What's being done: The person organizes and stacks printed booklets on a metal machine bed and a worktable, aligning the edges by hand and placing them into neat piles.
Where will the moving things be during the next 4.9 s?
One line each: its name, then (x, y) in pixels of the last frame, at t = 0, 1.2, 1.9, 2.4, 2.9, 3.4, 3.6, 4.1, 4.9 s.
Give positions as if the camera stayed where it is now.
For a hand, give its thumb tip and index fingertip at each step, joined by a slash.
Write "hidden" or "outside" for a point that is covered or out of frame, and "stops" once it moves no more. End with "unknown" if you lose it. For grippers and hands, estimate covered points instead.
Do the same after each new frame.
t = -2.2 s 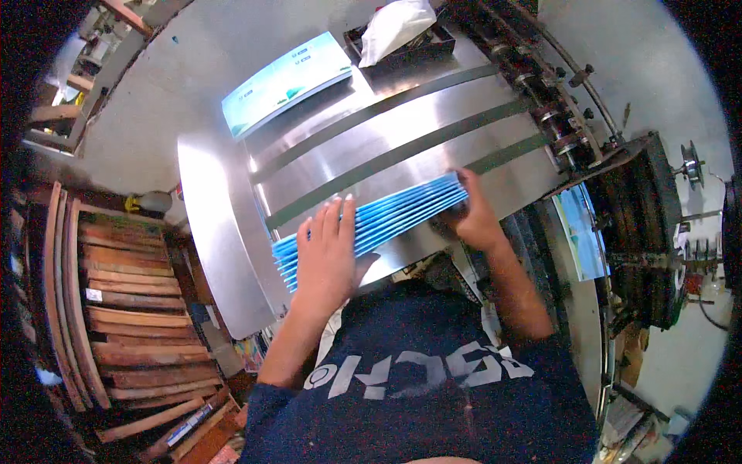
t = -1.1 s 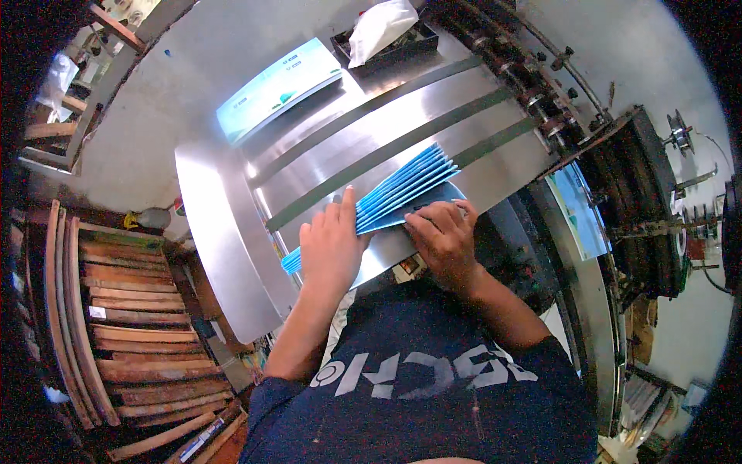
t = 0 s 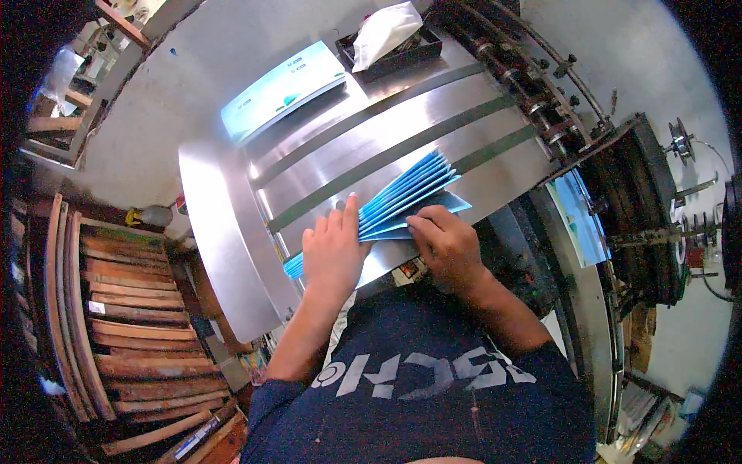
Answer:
bundle of blue and yellow booklets: hidden hidden hidden hidden (518, 123) (478, 139) stops
left hand: (365, 241)/(350, 197) (365, 242)/(354, 196) (367, 239)/(349, 189) (366, 238)/(348, 187) (370, 244)/(356, 194) (369, 236)/(353, 192) (365, 234)/(347, 190) (364, 234)/(352, 190) (363, 238)/(386, 212)
right hand: (415, 231)/(415, 219) (409, 227)/(413, 222) (406, 222)/(407, 214) (416, 223)/(420, 203) (560, 155)/(555, 147) (422, 203)/(417, 179) (409, 218)/(400, 196) (410, 211)/(405, 202) (408, 206)/(407, 199)

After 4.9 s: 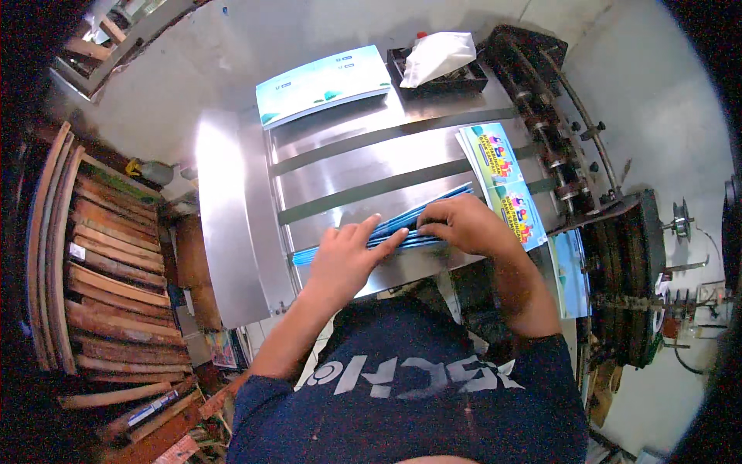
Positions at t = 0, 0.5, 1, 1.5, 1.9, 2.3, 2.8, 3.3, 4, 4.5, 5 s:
right hand: (426, 232)/(426, 224) (422, 239)/(424, 231) (414, 237)/(430, 234) (417, 239)/(419, 229) (425, 236)/(429, 231) (430, 226)/(432, 221) (419, 225)/(421, 221) (426, 229)/(430, 227) (440, 203)/(438, 197) (448, 224)/(446, 216) (447, 222)/(438, 214)

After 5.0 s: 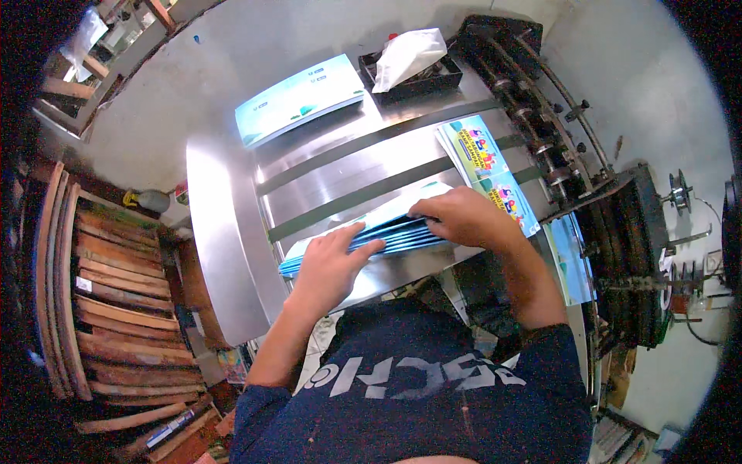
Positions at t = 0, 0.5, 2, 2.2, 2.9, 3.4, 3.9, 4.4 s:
thick stack of blue booklets: (374, 232) (374, 237) (371, 236) (373, 235) (368, 241) (374, 239) (372, 258) (375, 257)
left hand: (363, 260)/(379, 243) (360, 262)/(377, 246) (358, 257)/(345, 235) unknown
right hand: (430, 224)/(420, 216) (540, 123)/(526, 104) (426, 268)/(423, 259) (426, 249)/(425, 241) (528, 182)/(523, 173) (430, 201)/(424, 193) (446, 259)/(433, 236) (443, 250)/(447, 236)

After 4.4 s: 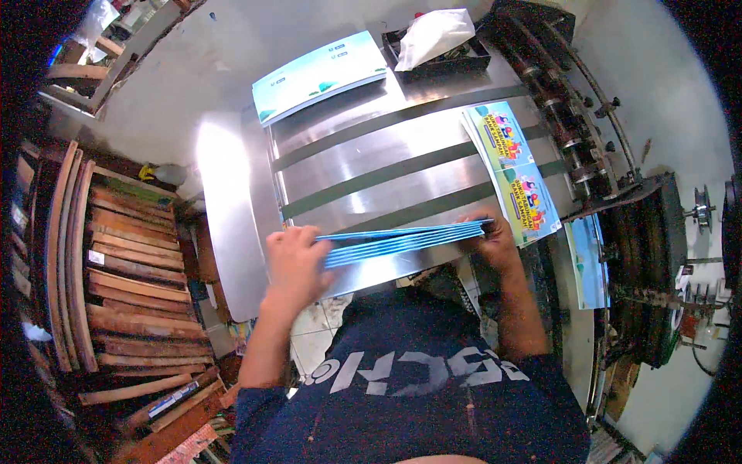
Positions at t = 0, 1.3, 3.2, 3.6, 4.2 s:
thick stack of blue booklets: (388, 241) (385, 251) (448, 297) (366, 242) (358, 186)
thin bundle of blue and yellow booklets: hidden hidden hidden (357, 273) (373, 246)
left hand: (336, 265)/(328, 249) (339, 273)/(325, 254) (384, 292)/(386, 279) (322, 258)/(318, 247) (347, 194)/(350, 171)
right hand: (459, 239)/(465, 225) (450, 242)/(460, 219) (482, 343)/(492, 330) (423, 249)/(423, 244) (405, 189)/(412, 175)

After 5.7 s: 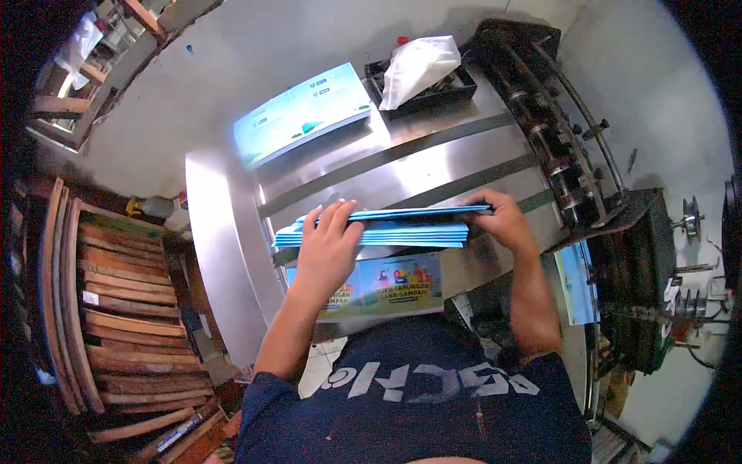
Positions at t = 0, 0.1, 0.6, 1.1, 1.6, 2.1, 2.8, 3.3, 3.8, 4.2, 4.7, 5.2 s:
thick stack of blue booklets: (371, 235) (373, 232) (348, 213) (301, 165) (356, 158) (295, 114) (292, 121) stops
bundle of blue and yellow booklets: (400, 212) (399, 209) (500, 159) (391, 285) (381, 295) (381, 295) (380, 289) (358, 302) (376, 318) (456, 391) (512, 436) (494, 447)
thin bundle of blue and yellow booklets: (365, 285) (365, 285) (365, 285) (365, 285) (365, 285) (365, 285) (310, 295) hidden hidden hidden hidden hidden
left hand: (356, 241)/(357, 229) (357, 237)/(357, 225) (329, 223)/(330, 213) (275, 177)/(272, 161) (338, 205)/(342, 186) (294, 278)/(286, 267) (306, 291)/(272, 277) (300, 297)/(277, 264) (285, 289)/(273, 270) (350, 333)/(338, 316) (477, 367)/(486, 351) (495, 409)/(500, 400)
right hand: (467, 218)/(465, 206) (458, 216)/(456, 205) (566, 198)/(565, 193) (445, 263)/(461, 231) (368, 221)/(369, 193) (323, 139)/(309, 119) (463, 256)/(475, 238) (412, 275)/(427, 246) (434, 295)/(460, 263) (487, 357)/(498, 347) (504, 431)/(513, 422) (473, 451)/(476, 447)

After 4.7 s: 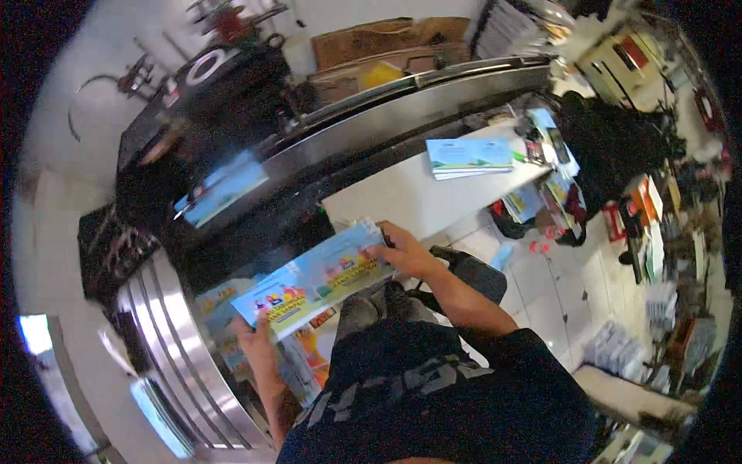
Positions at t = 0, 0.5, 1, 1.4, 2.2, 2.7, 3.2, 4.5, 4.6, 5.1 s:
bundle of blue and yellow booklets: (313, 280) (391, 262) (371, 206) (316, 266) (341, 296) (446, 194) (456, 179) (454, 179) (454, 179) (442, 181)
small stack of light blue booklets: (470, 157) (470, 157) (473, 158) (469, 169) (465, 185) (493, 168) (469, 185) (441, 183) (442, 184) (429, 184)
left hand: (264, 314)/(254, 303) (343, 266)/(341, 256) (303, 245)/(293, 239) (290, 337)/(270, 339) (357, 382)/(353, 381) (417, 241)/(401, 243) (442, 224)/(431, 218) (451, 231)/(433, 215) (451, 231)/(433, 216) (432, 229)/(421, 223)
right hand: (369, 252)/(369, 233) (446, 259)/(446, 250) (481, 175)/(483, 153) (481, 175)/(472, 152) (472, 192)/(464, 191) (505, 172)/(500, 161) (475, 180)/(471, 161) (452, 245)/(452, 200) (454, 246)/(450, 201) (451, 218)/(438, 188)

